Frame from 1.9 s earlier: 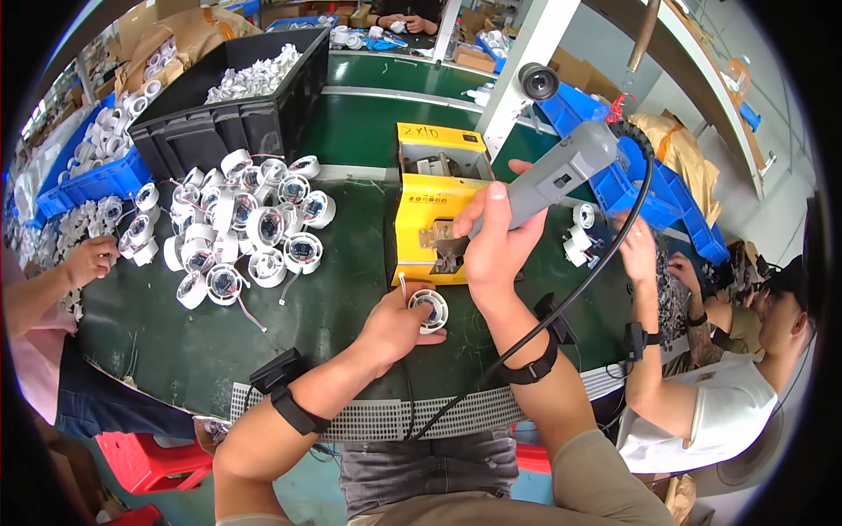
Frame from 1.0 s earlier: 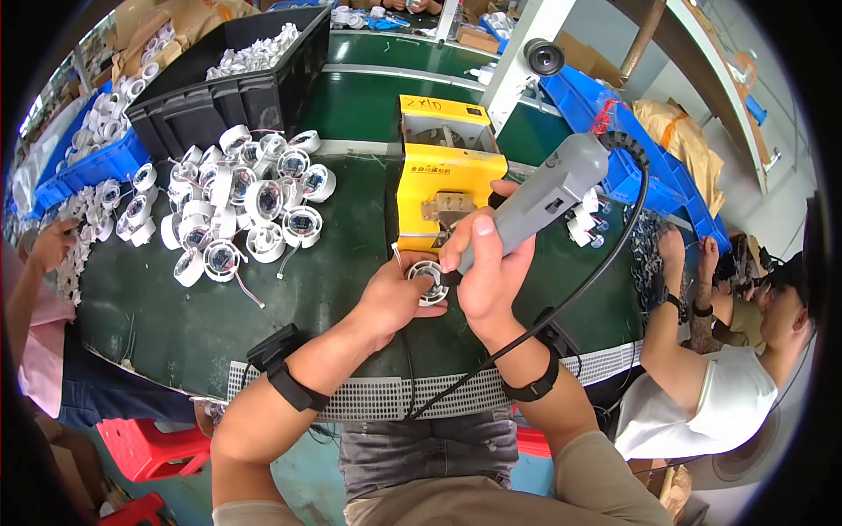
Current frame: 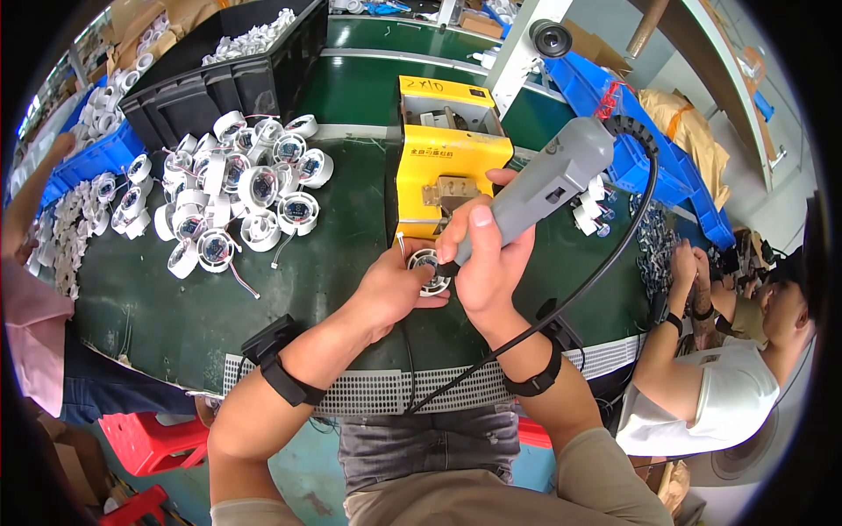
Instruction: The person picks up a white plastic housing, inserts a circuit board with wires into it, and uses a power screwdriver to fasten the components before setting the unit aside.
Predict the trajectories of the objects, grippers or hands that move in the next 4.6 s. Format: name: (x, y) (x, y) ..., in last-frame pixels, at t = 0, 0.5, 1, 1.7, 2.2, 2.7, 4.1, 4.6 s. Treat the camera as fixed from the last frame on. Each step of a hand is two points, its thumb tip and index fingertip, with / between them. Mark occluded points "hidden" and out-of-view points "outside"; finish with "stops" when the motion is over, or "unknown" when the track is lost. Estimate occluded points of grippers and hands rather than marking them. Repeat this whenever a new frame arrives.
gray power screwdriver: (539, 187) (513, 186) (379, 141) (379, 141) (379, 141) (379, 141) (379, 141) (482, 123)
white plastic housing: (428, 272) (421, 276) (385, 242) (321, 178) stops
white plastic housing: (585, 221) (585, 221) (581, 224) (447, 280) (437, 267) (437, 264) (446, 277) (431, 294)
blue circuit board with wires: hidden hidden hidden (464, 266) (447, 282) (476, 279) (440, 279) (435, 278)
left hand: (433, 264)/(437, 254) (429, 267)/(435, 252) (316, 225)/(299, 225) (451, 283)/(458, 246) (411, 228)/(438, 243) (427, 237)/(450, 236) (443, 275)/(455, 248) (432, 275)/(442, 257)
right hand: (480, 203)/(489, 174) (451, 221)/(458, 187) (565, 234)/(580, 221) (473, 249)/(456, 243) (449, 298)/(455, 295) (463, 281)/(473, 265) (460, 248)/(466, 229) (406, 159)/(447, 114)

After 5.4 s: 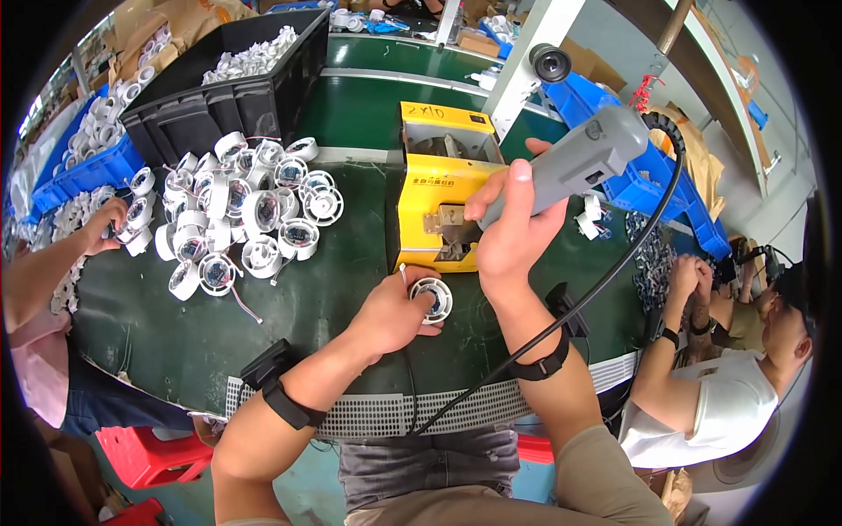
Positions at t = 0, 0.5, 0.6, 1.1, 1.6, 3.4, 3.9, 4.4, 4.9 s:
gray power screwdriver: (568, 166) (572, 173) (569, 206) (539, 225) (523, 235) (391, 177) stops
white plastic housing: (429, 300) (429, 299) (427, 299) (427, 301) (410, 305) hidden hidden hidden hidden
white plastic housing: hidden hidden hidden hidden hidden (431, 293) (439, 301) (448, 285) (461, 297)
blue circuit board with wires: hidden hidden hidden hidden hidden (468, 328) (470, 313) (473, 295) (465, 298)
left hand: (432, 297)/(438, 283) (431, 294)/(437, 283) (430, 292)/(436, 283) (430, 294)/(437, 285) (413, 298)/(416, 288) (420, 257)/(446, 266) (437, 274)/(453, 267) (434, 280)/(449, 245) (459, 305)/(470, 246)
right hand: (521, 163)/(524, 143) (519, 179)/(521, 160) (519, 204)/(520, 177) (482, 239)/(486, 208) (484, 275)/(464, 228) (466, 298)/(469, 318) (453, 306)/(459, 307) (474, 303)/(469, 284) (468, 297)/(484, 280)

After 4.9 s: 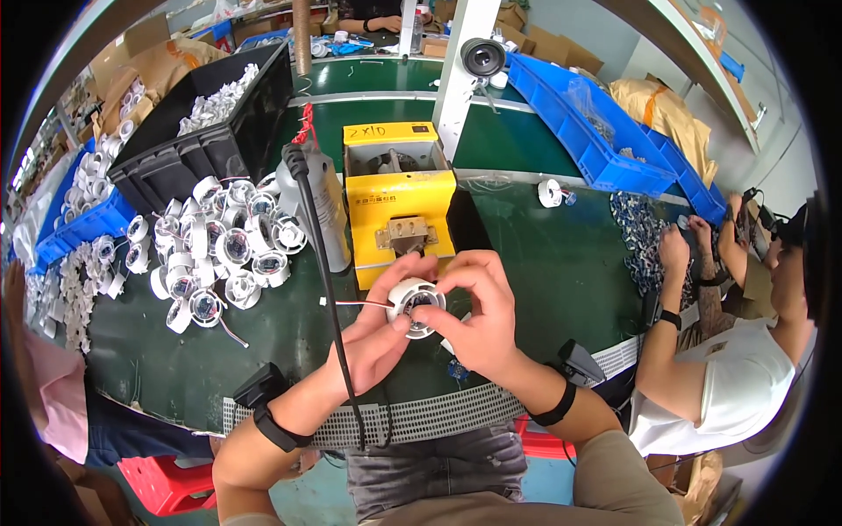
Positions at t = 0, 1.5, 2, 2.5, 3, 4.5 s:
gray power screwdriver: (318, 208) (478, 149) (458, 213) (445, 238) (315, 209) (315, 209)
white plastic housing: (450, 345) (450, 345) (454, 341) (457, 338) (461, 334) (408, 335)
blue circuit board with wires: (458, 370) (458, 370) (458, 370) (458, 370) (458, 370) (439, 345)
left hand: (409, 316)/(420, 257) (403, 304)/(407, 295) (401, 301)/(408, 294) (401, 301)/(407, 295) (271, 283)/(246, 249) (395, 282)/(428, 304)
right hand: (426, 306)/(438, 288) (438, 163)/(446, 156) (413, 235)/(424, 210) (399, 262)/(413, 232) (446, 342)/(471, 286) (434, 341)/(446, 346)

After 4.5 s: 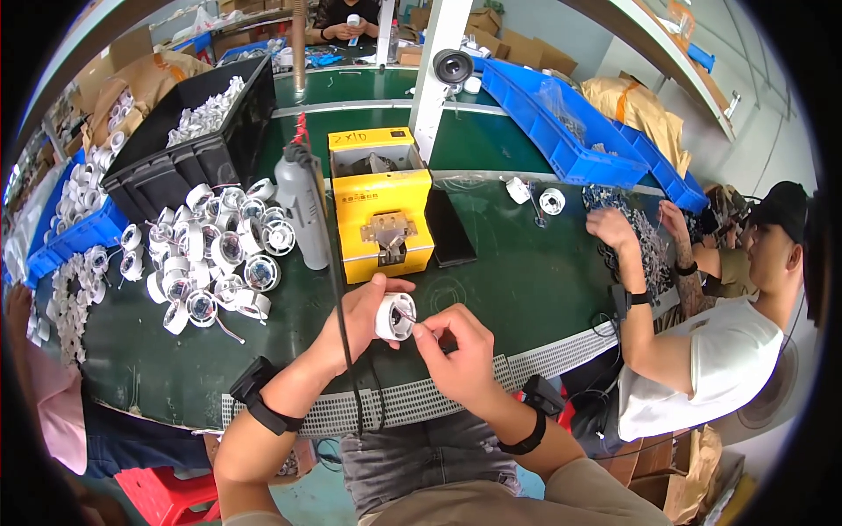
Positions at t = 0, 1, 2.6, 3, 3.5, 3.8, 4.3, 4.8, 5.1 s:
gray power screwdriver: (305, 208) (305, 208) (446, 151) (443, 185) (414, 214) (414, 221) (297, 209) stops
white plastic housing: (395, 317) (417, 316) (395, 306) (394, 303) (395, 302) (392, 302) hidden hidden hidden
white plastic housing: (553, 201) (553, 201) (553, 201) (553, 201) (553, 201) (553, 201) (554, 202) (493, 268) (429, 323)
blue circuit board with wires: (424, 329) (420, 322) (393, 306) (393, 303) (393, 303) hidden hidden hidden hidden
left hand: (380, 273)/(411, 294) (410, 303)/(428, 277) (392, 296)/(398, 285) (389, 293)/(398, 284) (387, 290)/(398, 284) (387, 290)/(398, 284) (199, 247)/(154, 225) (386, 361)/(387, 325) (437, 353)/(436, 285)
right hand: (419, 327)/(431, 330) (433, 322)/(426, 304) (422, 161)/(433, 148) (422, 199)/(431, 179) (399, 235)/(411, 210) (388, 251)/(399, 222) (549, 203)/(567, 187) (516, 268)/(502, 255) (455, 309)/(436, 302)

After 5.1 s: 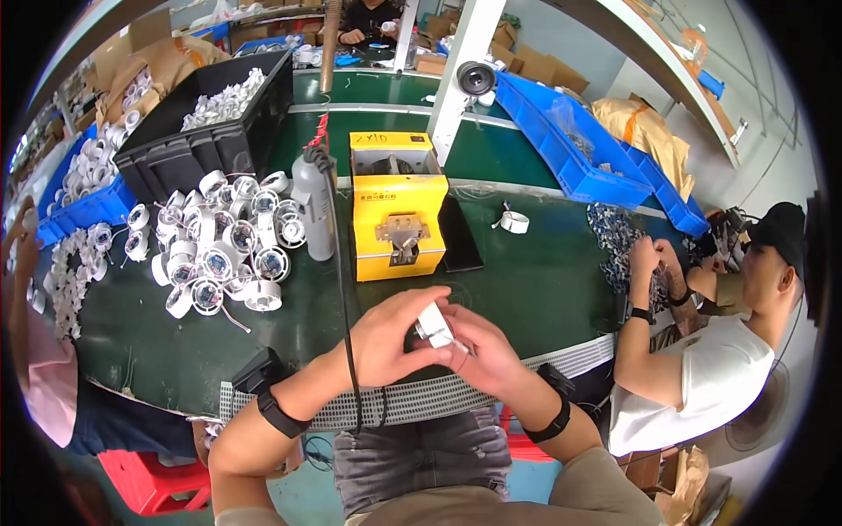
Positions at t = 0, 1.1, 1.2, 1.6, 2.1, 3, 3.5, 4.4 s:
gray power screwdriver: (316, 203) (316, 203) (316, 203) (316, 203) (316, 203) (472, 170) (465, 167) (449, 215)
white plastic housing: (434, 325) (418, 304) (412, 295) (416, 303) (420, 302) (393, 306) stops
blue circuit board with wires: (510, 305) (462, 312) (452, 304) (426, 302) (421, 304) (398, 309) stops
left hand: (441, 354)/(445, 288) (404, 290)/(425, 277) (396, 282)/(418, 270) (402, 296)/(423, 274) (421, 309)/(426, 264) (399, 302)/(405, 287) (396, 299)/(400, 285) (391, 295)/(399, 286)
right hand: (459, 313)/(441, 306) (439, 305)/(447, 304) (445, 308)/(452, 298) (436, 304)/(429, 290) (429, 301)/(428, 285) (450, 179)/(473, 147) (436, 184)/(447, 162) (414, 245)/(421, 216)

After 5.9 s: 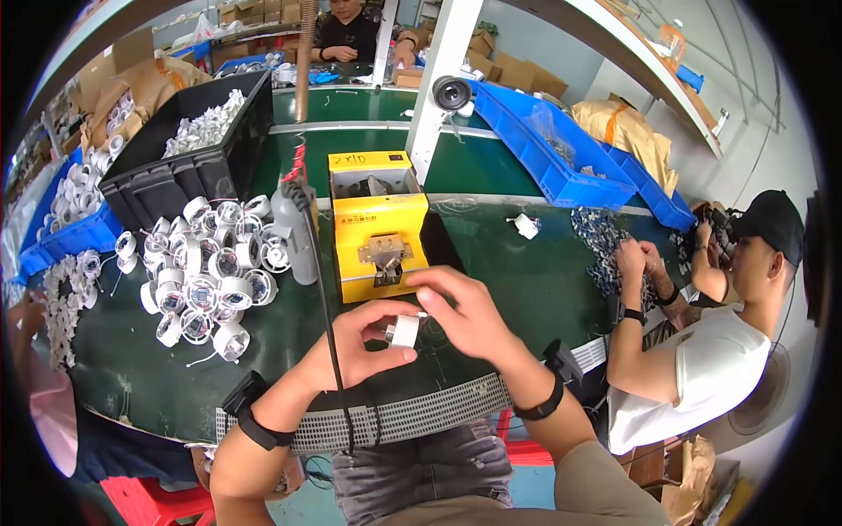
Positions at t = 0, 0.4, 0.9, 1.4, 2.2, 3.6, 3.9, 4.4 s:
gray power screwdriver: (297, 230) (297, 230) (297, 230) (297, 230) (297, 230) (297, 230) (388, 199) (470, 182)
white plastic housing: (404, 331) (365, 310) (361, 326) (363, 319) (360, 314) (392, 333) (382, 340) (388, 325)
blue circuit board with wires: hidden (420, 333) (405, 354) (411, 323) (409, 301) (392, 332) (389, 329) (385, 325)
left hand: (409, 354)/(411, 310) (372, 309)/(379, 289) (355, 289)/(376, 306) (345, 277)/(379, 295) (339, 282)/(372, 285) (394, 326)/(405, 310) (389, 319)/(398, 307) (384, 318)/(391, 307)
right hand: (418, 301)/(415, 291) (410, 296)/(402, 309) (398, 310)/(392, 307) (383, 320)/(385, 313) (396, 306)/(403, 289) (371, 287)/(383, 247) (329, 245)/(353, 193) (425, 192)/(434, 168)

